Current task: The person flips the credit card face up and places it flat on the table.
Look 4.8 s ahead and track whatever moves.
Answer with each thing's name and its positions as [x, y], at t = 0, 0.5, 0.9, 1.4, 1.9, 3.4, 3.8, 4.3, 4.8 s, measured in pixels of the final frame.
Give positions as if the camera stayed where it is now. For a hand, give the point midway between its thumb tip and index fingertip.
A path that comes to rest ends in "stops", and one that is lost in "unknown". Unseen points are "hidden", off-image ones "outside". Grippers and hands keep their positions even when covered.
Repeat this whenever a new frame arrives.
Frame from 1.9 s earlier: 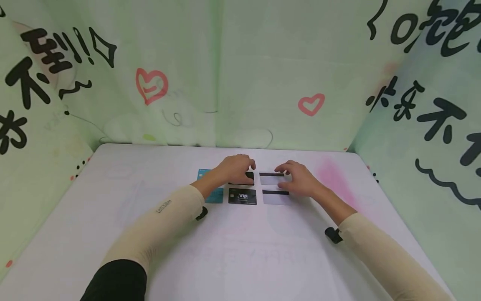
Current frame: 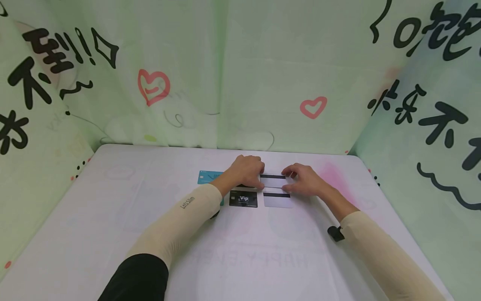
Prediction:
white card with black stripe: [274, 181] [273, 179] [274, 178] [277, 179] [282, 179] [291, 173] [289, 173] stops
left hand: [268, 180] [268, 178] [269, 178] [269, 177] [263, 175] [259, 174] [260, 173] [262, 173] [266, 172]
right hand: [288, 180] [288, 178] [289, 177] [292, 178] [297, 177] [301, 167] [297, 167] [294, 169] [292, 173]

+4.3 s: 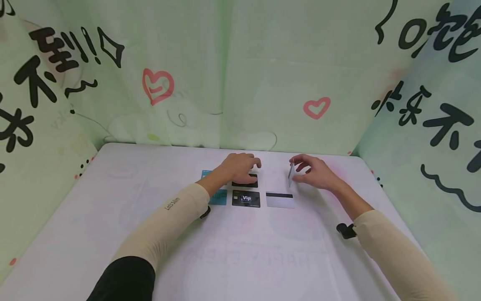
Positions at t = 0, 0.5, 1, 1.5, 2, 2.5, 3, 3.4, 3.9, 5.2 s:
white card with black stripe: [292, 174] [291, 175] [290, 175] [289, 176] [285, 176] [283, 176] [282, 176] [281, 177] [280, 181] [278, 181]
left hand: [265, 173] [268, 172] [269, 173] [273, 172] [278, 171] [285, 171] [283, 172] [280, 174] [275, 180] [273, 180]
right hand: [297, 169] [294, 174] [294, 176] [293, 179] stops

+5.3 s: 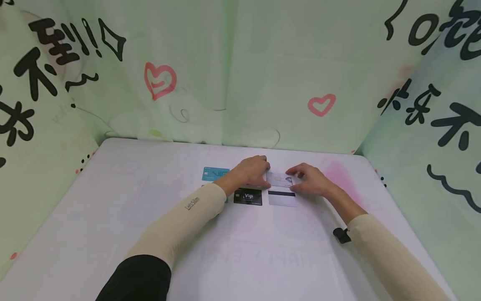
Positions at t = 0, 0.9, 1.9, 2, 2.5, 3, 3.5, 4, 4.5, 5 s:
left hand: [275, 178] [274, 177] [280, 197] stops
right hand: [294, 179] [295, 177] [296, 197] stops

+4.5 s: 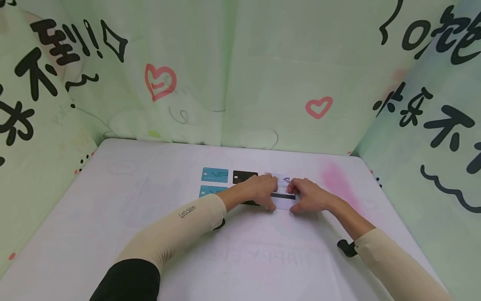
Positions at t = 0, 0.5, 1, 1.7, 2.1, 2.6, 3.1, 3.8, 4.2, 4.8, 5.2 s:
white card with black stripe: [283, 201] [282, 201] [282, 202] [282, 202] [284, 200] [288, 198] [296, 196] [302, 194] [299, 193] stops
right hand: [295, 200] [294, 200] [295, 201] [295, 202] [297, 199] [303, 196] [310, 193] [311, 189] [305, 188] [298, 194] [298, 195]

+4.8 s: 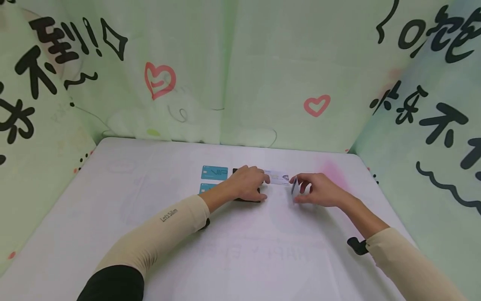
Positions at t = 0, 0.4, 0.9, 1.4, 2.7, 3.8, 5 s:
white card with black stripe: [295, 190] [296, 190] [295, 191] [295, 191] [288, 192] [284, 192] [280, 194]
left hand: [273, 189] [275, 189] [275, 190] [277, 190] [288, 185] [282, 188] [273, 196]

